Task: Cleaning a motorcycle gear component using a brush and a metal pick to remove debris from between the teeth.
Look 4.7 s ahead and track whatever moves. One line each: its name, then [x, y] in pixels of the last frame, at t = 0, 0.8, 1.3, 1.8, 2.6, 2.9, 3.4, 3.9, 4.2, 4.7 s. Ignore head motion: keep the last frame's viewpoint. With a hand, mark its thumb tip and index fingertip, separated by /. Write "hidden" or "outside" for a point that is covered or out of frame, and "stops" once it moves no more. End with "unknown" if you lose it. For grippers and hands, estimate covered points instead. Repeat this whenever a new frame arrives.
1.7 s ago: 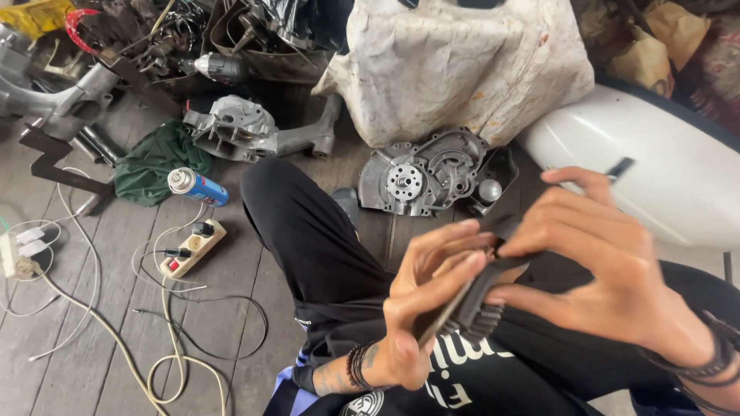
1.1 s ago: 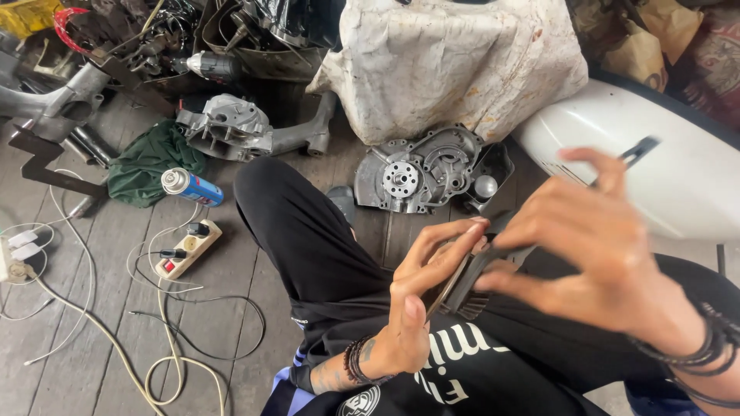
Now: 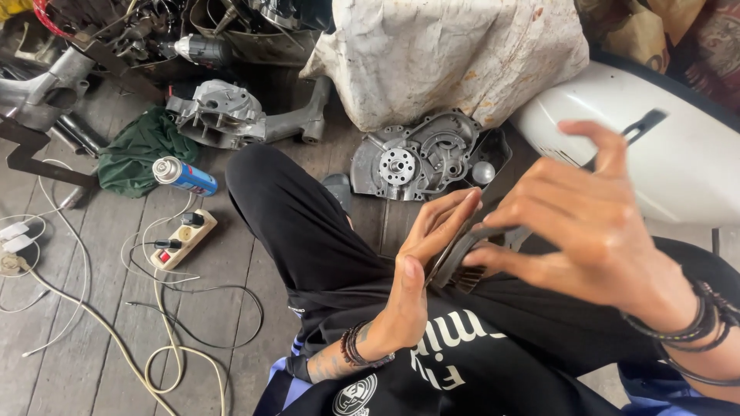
metal gear with round plate: [457, 263] [456, 263] [459, 261] [460, 261] [462, 257] [454, 241] [456, 239] [455, 235] stops
dark long-handled brush: [490, 231] [588, 174] [598, 166] [510, 222] [608, 181] [541, 199] [577, 195] [571, 214] [533, 209] [536, 210]
left hand: [409, 258]/[478, 197] [415, 262]/[482, 195] [420, 263]/[480, 196] [420, 263]/[478, 195] [427, 265]/[478, 192] [427, 248]/[482, 193] [431, 234]/[478, 184] [435, 215]/[482, 190] stops
right hand: [466, 247]/[494, 233] [462, 254]/[481, 237] [468, 244]/[495, 229] [474, 234]/[508, 220] [472, 237]/[498, 226] [447, 257]/[469, 245] [457, 227]/[493, 233] [490, 196]/[497, 231] [475, 210]/[485, 231] [476, 214]/[487, 242]

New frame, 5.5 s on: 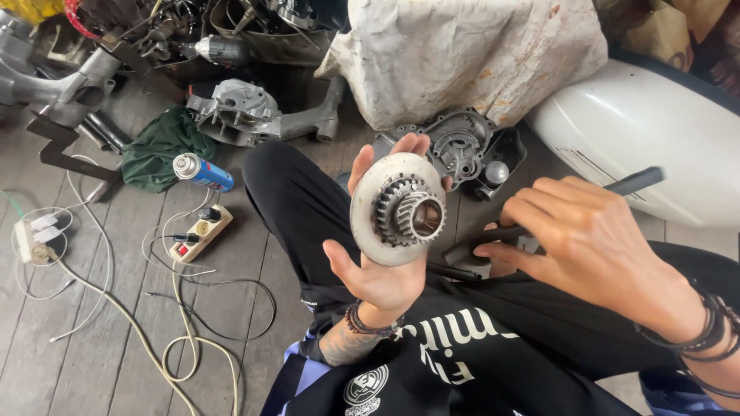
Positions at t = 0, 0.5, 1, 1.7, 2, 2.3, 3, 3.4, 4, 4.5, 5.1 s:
metal gear with round plate: [401, 210] [429, 222] [417, 220] [411, 222] [417, 223] [421, 229] [420, 226] [429, 233] [438, 228] [453, 233] [457, 238]
dark long-handled brush: [613, 191] [494, 237] [473, 251] [470, 247] [506, 205] [528, 181] [492, 173] [520, 166] [514, 176] [521, 167] [520, 179]
left hand: [326, 237]/[370, 146] [358, 260]/[417, 168] [363, 267]/[400, 177] [364, 267]/[395, 178] [396, 238]/[413, 175] [401, 242]/[424, 181] [407, 240]/[422, 174] [417, 248]/[441, 177] [416, 246]/[453, 176] [397, 218]/[476, 168] [405, 223]/[480, 173]
right hand: [485, 252]/[518, 229] [470, 258]/[471, 229] [448, 266]/[462, 259] [451, 263]/[464, 256] [481, 229]/[489, 209] [493, 204]/[517, 190] [477, 185]/[491, 191] [487, 188]/[504, 183] [477, 198]/[504, 191] [480, 204]/[514, 172] [475, 211]/[511, 185]

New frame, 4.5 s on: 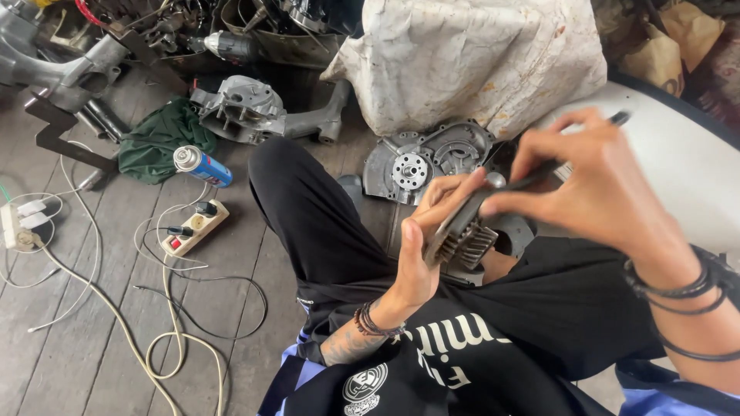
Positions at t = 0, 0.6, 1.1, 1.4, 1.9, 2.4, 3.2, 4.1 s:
metal gear with round plate: [461, 239] [466, 245] [465, 244] [465, 243] [460, 243] [460, 242] [470, 248] [470, 252]
dark long-handled brush: [530, 179] [529, 191] [525, 198] [526, 200] [549, 180] [536, 194] [529, 204] [522, 214]
left hand: [408, 221]/[487, 178] [416, 226]/[490, 182] [412, 226]/[486, 181] [410, 229]/[487, 183] [405, 229]/[482, 181] [402, 226]/[484, 181] [420, 235]/[495, 191] [418, 231]/[499, 190]
right hand: [487, 214]/[523, 184] [483, 219]/[520, 196] [483, 218]/[523, 197] [485, 221]/[526, 201] [500, 196]/[546, 185] [484, 216]/[535, 201] [482, 227]/[527, 206] [480, 232]/[529, 218]

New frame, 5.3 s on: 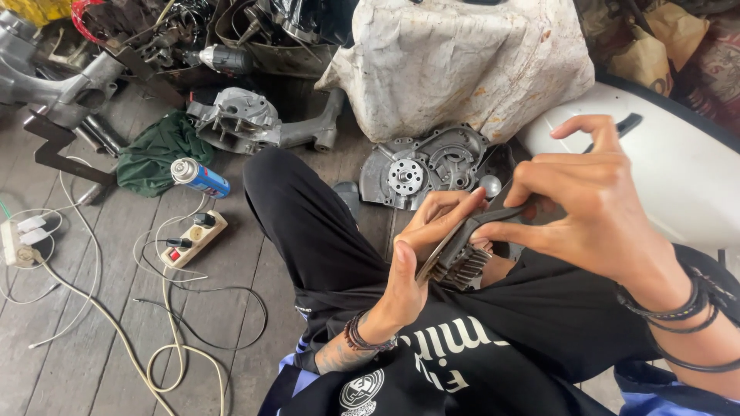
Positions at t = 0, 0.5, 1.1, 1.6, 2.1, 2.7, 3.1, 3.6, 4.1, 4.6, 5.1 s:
metal gear with round plate: [456, 259] [458, 260] [459, 260] [454, 254] [454, 254] [452, 248] [452, 247] [450, 245] [458, 248] [448, 247] [424, 215]
dark long-handled brush: [516, 210] [520, 208] [524, 208] [520, 207] [519, 207] [511, 212] [511, 210] [503, 214] [513, 219] [541, 182] [541, 175]
left hand: [404, 244]/[485, 197] [408, 246]/[487, 197] [403, 242]/[489, 198] [395, 235]/[482, 194] [395, 229]/[482, 190] [394, 219]/[479, 183] [397, 222]/[479, 182] [399, 218]/[475, 182] [412, 228]/[484, 183] [399, 204]/[481, 185] [373, 166]/[450, 153]
right hand: [476, 234]/[521, 216] [479, 233]/[522, 214] [482, 232]/[528, 215] [473, 230]/[519, 215] [473, 229]/[520, 212] [466, 228]/[511, 214] [467, 230]/[513, 214] [461, 231]/[503, 213] [475, 222]/[517, 208] [489, 198]/[538, 183] [525, 188]/[535, 159]

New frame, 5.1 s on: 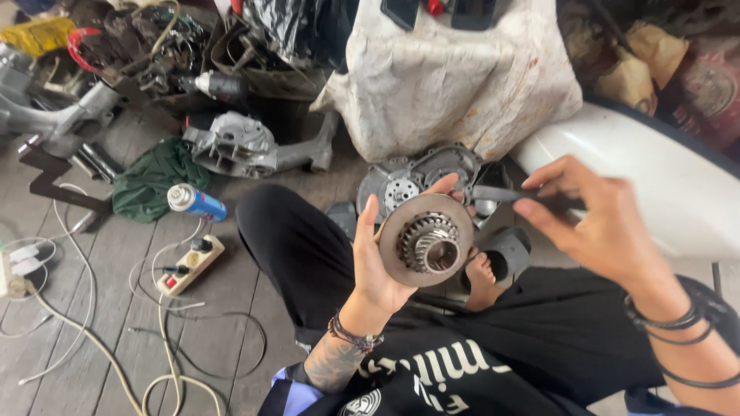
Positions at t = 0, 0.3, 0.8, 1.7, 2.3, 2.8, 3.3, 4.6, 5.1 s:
metal gear with round plate: [427, 240] [416, 192] [429, 148] [368, 142] [356, 132] [362, 137] [365, 139] [343, 140] [347, 147]
dark long-handled brush: [538, 199] [516, 224] [472, 266] [396, 227] [397, 232] [399, 230] [395, 226] [433, 234] [409, 215]
left hand: [375, 194]/[450, 179] [358, 137]/[437, 119] [395, 125]/[459, 73] [333, 125]/[392, 83] [312, 111]/[378, 69] [322, 114]/[386, 74] [309, 115]/[390, 80] [313, 161]/[356, 74] [327, 195]/[336, 93]
right hand: [523, 212]/[532, 184] [508, 231]/[514, 201] [456, 267]/[467, 245] [388, 227]/[375, 205] [390, 235]/[377, 213] [393, 228]/[379, 211] [387, 226]/[374, 206] [417, 228]/[403, 206] [407, 221]/[406, 193]

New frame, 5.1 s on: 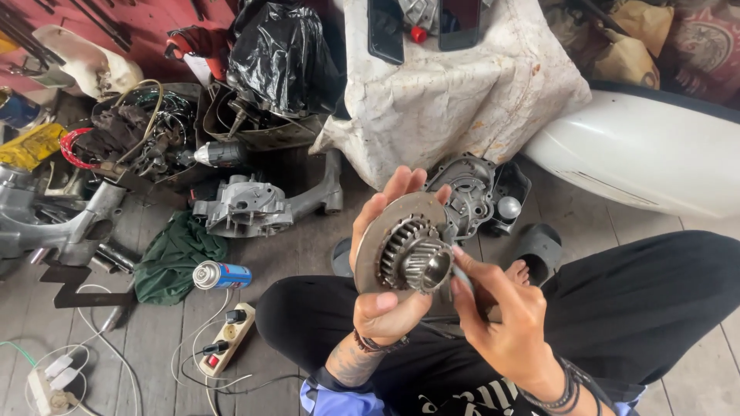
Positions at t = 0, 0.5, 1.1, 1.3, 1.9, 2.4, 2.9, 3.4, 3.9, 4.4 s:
metal gear with round plate: [406, 248] [402, 256] [396, 249] [390, 243] [383, 245] [396, 249] stops
dark long-handled brush: [462, 277] [460, 269] [455, 262] [452, 280] [491, 231] [526, 201] [518, 217] [517, 214] [509, 223] [508, 227]
left hand: [395, 300]/[384, 197] [386, 306]/[378, 211] [379, 296]/[368, 202] [375, 292]/[359, 200] [367, 287]/[353, 195] [375, 292]/[370, 195] [374, 299]/[375, 201] [366, 299]/[373, 202] [355, 286]/[380, 203] [349, 280]/[381, 199]
right hand: [460, 281]/[454, 256] [454, 271]/[453, 245] [451, 265]/[447, 238] [447, 282]/[442, 259] [481, 250]/[471, 233] [442, 265]/[459, 248] [435, 287]/[456, 269] [428, 283]/[451, 267] [431, 294]/[455, 276] [430, 294]/[458, 273]

